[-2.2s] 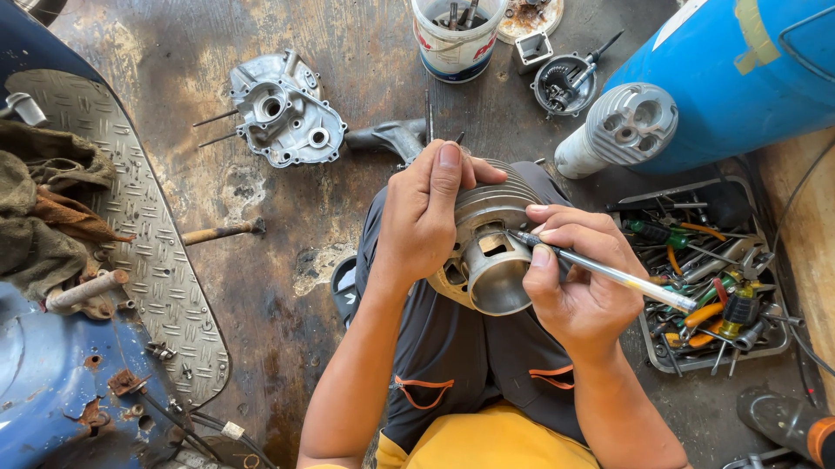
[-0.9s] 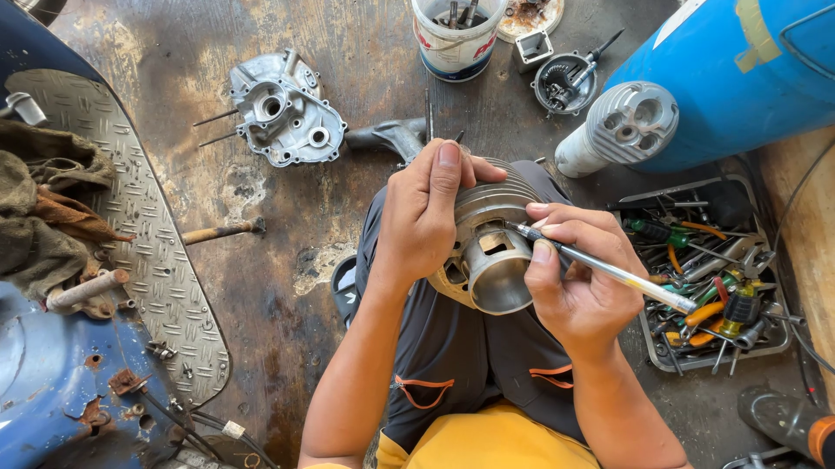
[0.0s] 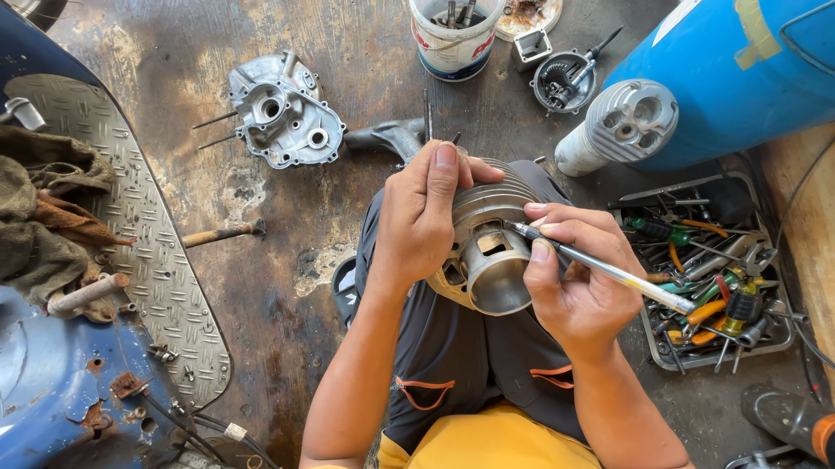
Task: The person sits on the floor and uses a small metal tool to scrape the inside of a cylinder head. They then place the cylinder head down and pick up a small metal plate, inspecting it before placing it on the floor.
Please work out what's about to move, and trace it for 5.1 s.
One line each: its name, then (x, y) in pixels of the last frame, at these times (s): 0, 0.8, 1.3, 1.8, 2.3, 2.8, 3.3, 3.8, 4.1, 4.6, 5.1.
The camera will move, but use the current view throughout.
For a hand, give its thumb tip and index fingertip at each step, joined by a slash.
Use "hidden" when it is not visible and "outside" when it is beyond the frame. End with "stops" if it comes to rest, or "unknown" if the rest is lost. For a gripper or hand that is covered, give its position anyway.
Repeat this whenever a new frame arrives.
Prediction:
finned metal engine cylinder: (488, 245) (487, 245) (487, 246) (487, 245) (487, 244) (488, 242) (485, 245) (470, 246) stops
slim pen-like tool: (600, 267) (599, 266) (599, 265) (599, 265) (600, 265) (602, 262) (606, 273) (569, 269) (564, 265) stops
right hand: (533, 233)/(543, 229) (534, 235)/(544, 233) (533, 235)/(542, 231) (533, 233)/(544, 229) (534, 233)/(545, 229) (535, 229)/(545, 225) (530, 241)/(546, 241) (497, 243)/(511, 233) stops

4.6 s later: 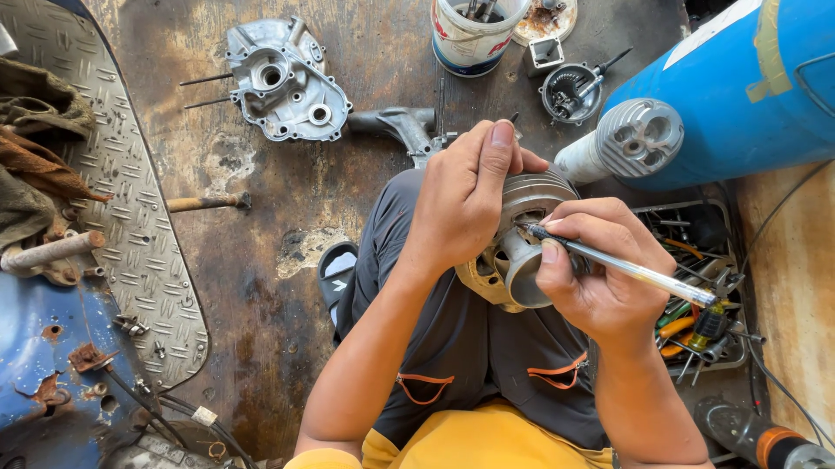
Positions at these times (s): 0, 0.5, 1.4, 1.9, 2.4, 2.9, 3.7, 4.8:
finned metal engine cylinder: (518, 238) (518, 240) (521, 240) (518, 238) (521, 238) (527, 236) (544, 240) (538, 262)
slim pen-like tool: (620, 264) (620, 264) (623, 261) (621, 259) (620, 259) (623, 255) (733, 276) (639, 169)
left hand: (500, 129)/(517, 178) (505, 130)/(518, 179) (505, 130)/(518, 179) (502, 131)/(516, 180) (506, 132)/(518, 179) (508, 131)/(521, 180) (515, 136)/(520, 179) (514, 179)/(535, 169)
right hand: (540, 238)/(552, 230) (543, 236)/(554, 234) (544, 235)/(554, 232) (541, 232)/(552, 232) (543, 232)/(552, 232) (551, 230)/(556, 228) (666, 249)/(676, 237) (628, 171)/(607, 165)

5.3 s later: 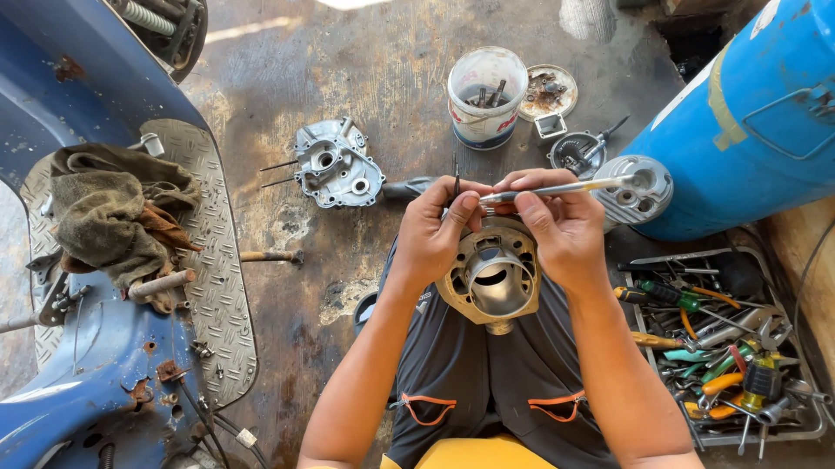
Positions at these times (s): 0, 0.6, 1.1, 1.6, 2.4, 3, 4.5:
finned metal engine cylinder: (492, 262) (493, 263) (497, 262) (499, 260) (488, 253) (540, 251) (621, 222)
slim pen-like tool: (557, 190) (555, 195) (550, 190) (526, 181) (535, 178) outside outside
left hand: (477, 198)/(490, 192) (475, 200)/(489, 198) (471, 190)/(491, 176) (475, 198)/(457, 138) (495, 292)/(424, 190) (534, 273)/(478, 156) (594, 275)/(559, 128)
right hand: (525, 192)/(522, 189) (523, 198)/(518, 197) (522, 191)/(514, 191) (491, 185)/(487, 176) (507, 181)/(506, 180) outside outside

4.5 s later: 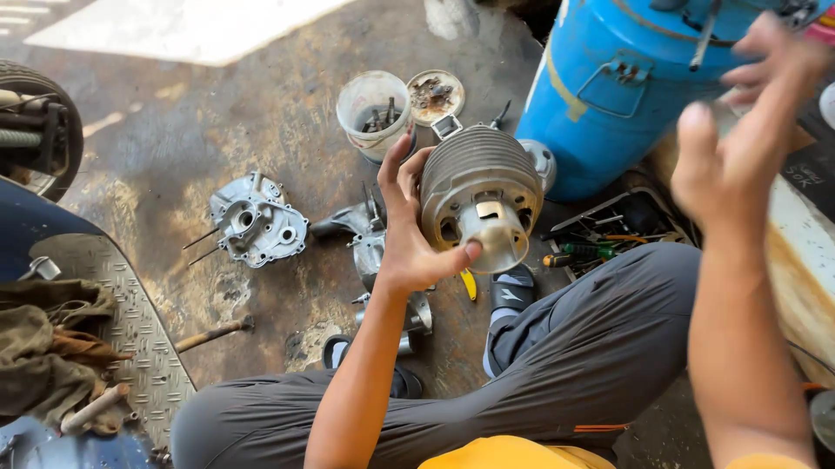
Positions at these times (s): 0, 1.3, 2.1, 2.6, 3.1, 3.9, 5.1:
finned metal engine cylinder: (481, 195) (414, 215) (414, 214) (408, 217) (377, 232) (405, 219) (372, 202)
left hand: (476, 246)/(405, 135) (367, 278)/(326, 194) (398, 266)/(338, 192) (395, 263)/(361, 197) (361, 271)/(323, 217) (354, 231)/(355, 204) (367, 199)/(338, 197)
right hand: (691, 107)/(761, 25) (464, 286)/(451, 210) (452, 289)/(446, 192) (443, 261)/(435, 198) (417, 253)/(404, 218) (441, 234)/(426, 212) (461, 157)/(459, 168)

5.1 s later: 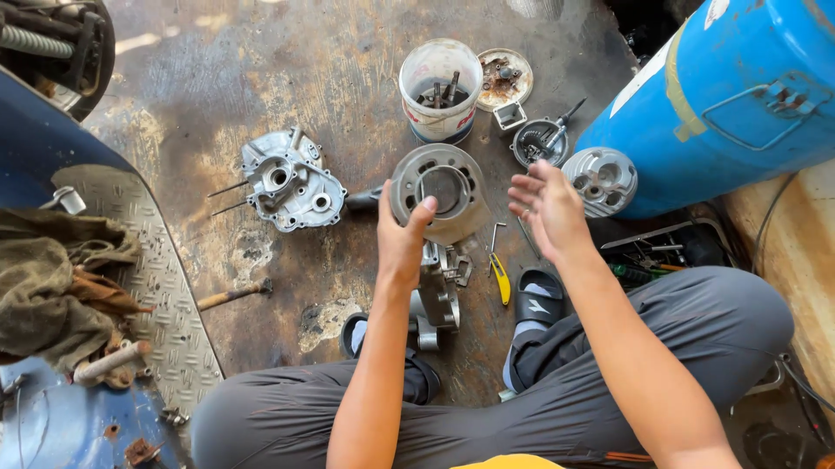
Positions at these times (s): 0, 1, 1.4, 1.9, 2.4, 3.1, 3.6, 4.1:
finned metal engine cylinder: (437, 193) (475, 116) (525, 136) (547, 130) outside outside outside (496, 82)
left hand: (440, 194)/(393, 175) (480, 118)/(429, 105) (515, 154)/(466, 120) (507, 126)/(474, 107) (518, 118)/(507, 91) (522, 121)/(516, 88) (507, 87)/(501, 48) (383, 183)/(382, 183)
right hand: (544, 159)/(531, 166) (507, 135)/(515, 56) (518, 178)/(532, 122) (534, 174)/(557, 114) (596, 80)/(628, 58) (591, 89)/(620, 70) (600, 84)/(602, 97) unknown

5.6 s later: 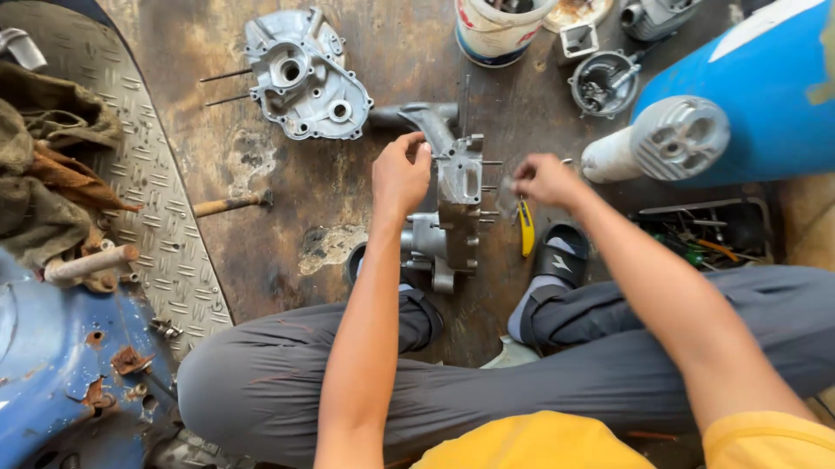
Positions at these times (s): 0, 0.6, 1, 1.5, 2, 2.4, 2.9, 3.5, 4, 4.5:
small thin plate with rectangular cutout: (509, 195) (495, 169) (487, 169) (480, 170) (478, 169) (483, 157) (475, 176) (480, 181) (479, 183) (481, 174)
left hand: (429, 151)/(424, 144) (482, 172)/(485, 166) (472, 167)/(475, 164) (468, 168)/(468, 166) (478, 161)/(475, 163) (495, 171)/(481, 154) (470, 172)/(470, 157) (465, 178)/(459, 162) (467, 186)/(459, 167) (468, 175)/(462, 170)
right hand: (516, 192)/(519, 181) (512, 158)/(505, 147) (507, 168)/(499, 151) (500, 184)/(493, 165) (495, 188)/(491, 159) (495, 174)/(494, 153) (503, 183)/(501, 164) (502, 195)/(501, 186) (503, 196)/(502, 187) (502, 191)/(502, 161)

